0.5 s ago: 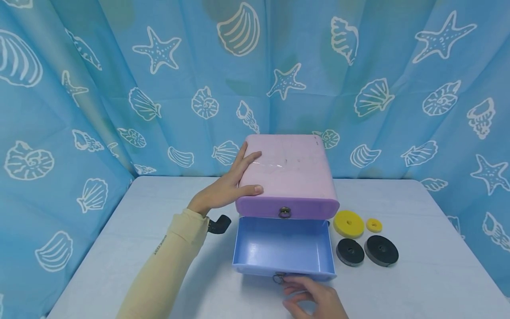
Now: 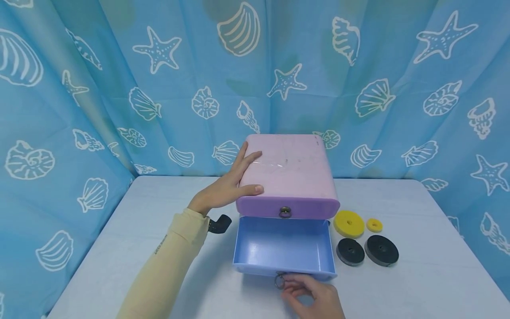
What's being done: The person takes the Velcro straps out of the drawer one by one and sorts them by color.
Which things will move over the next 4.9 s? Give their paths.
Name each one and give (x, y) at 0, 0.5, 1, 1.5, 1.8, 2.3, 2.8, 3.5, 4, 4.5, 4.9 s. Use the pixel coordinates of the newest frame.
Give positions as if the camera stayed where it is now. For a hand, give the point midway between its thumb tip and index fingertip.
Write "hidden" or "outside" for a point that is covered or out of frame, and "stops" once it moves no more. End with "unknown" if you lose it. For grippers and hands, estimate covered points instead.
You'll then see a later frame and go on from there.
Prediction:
light blue plastic drawer: (284, 250) (285, 247) (285, 242) (285, 238) (285, 235) (285, 231) (284, 228) stops
right hand: (284, 282) (284, 277) (285, 269) (285, 259) (285, 253) (286, 243) (285, 237) (286, 232) (288, 235) (289, 242) (286, 244)

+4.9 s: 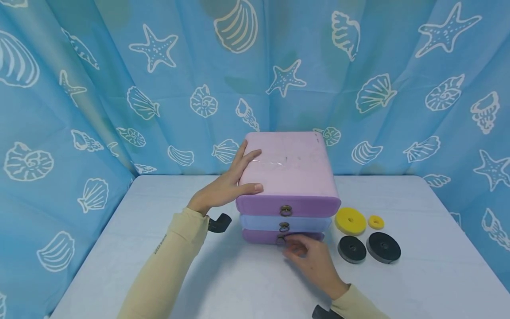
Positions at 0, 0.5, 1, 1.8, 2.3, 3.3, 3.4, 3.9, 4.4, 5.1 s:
purple plastic drawer: (282, 237) (282, 237) (282, 240) (283, 248) (282, 251) (283, 256) stops
right hand: (287, 242) (284, 241) (285, 246) (284, 264) (285, 270) (286, 288) (287, 288) (301, 264) (301, 247) (297, 253)

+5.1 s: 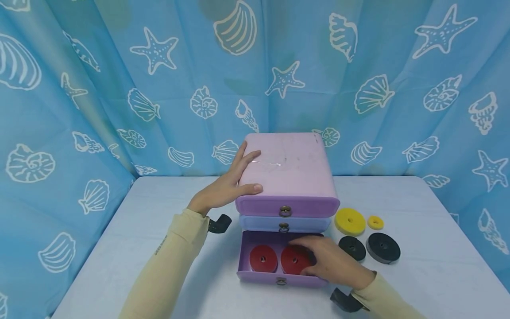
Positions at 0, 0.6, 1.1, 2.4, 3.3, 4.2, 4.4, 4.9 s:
red Velcro strap roll: (296, 261) (296, 260) (296, 259) (310, 258) (344, 264) (355, 275) stops
right hand: (296, 254) (297, 255) (295, 253) (310, 251) (343, 260) (353, 273) stops

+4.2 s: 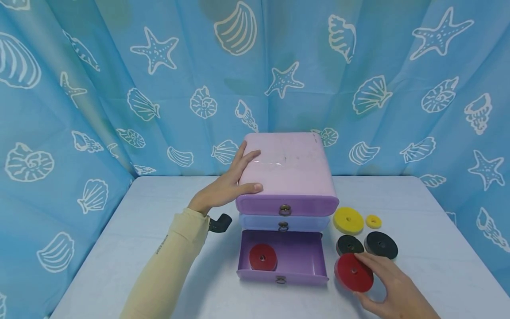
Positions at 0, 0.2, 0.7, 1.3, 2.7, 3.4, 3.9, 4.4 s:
right hand: (352, 272) (353, 273) (352, 273) (352, 276) (322, 254) (286, 248) (269, 248) (264, 252)

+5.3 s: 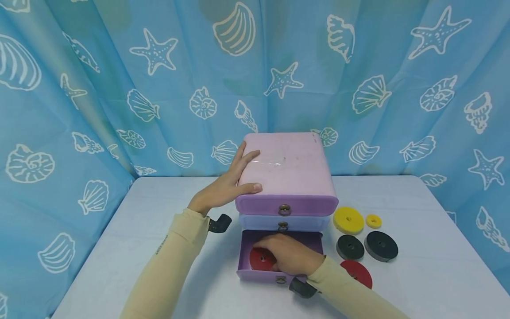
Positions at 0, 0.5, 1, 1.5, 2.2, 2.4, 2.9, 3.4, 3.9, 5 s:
red Velcro strap roll: (263, 259) (262, 256) (263, 254) (267, 252) (276, 253) (281, 254) (293, 256) (306, 258) (325, 259) (364, 266)
right hand: (266, 254) (264, 253) (265, 250) (267, 248) (277, 250) (282, 250) (294, 251) (306, 254) (324, 256) (361, 264)

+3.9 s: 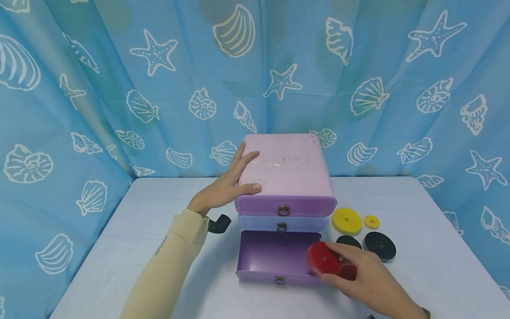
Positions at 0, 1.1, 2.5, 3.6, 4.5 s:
red Velcro strap roll: (324, 260) (362, 266) (388, 277) stops
right hand: (323, 257) (360, 264) (384, 281) (379, 276) (330, 270)

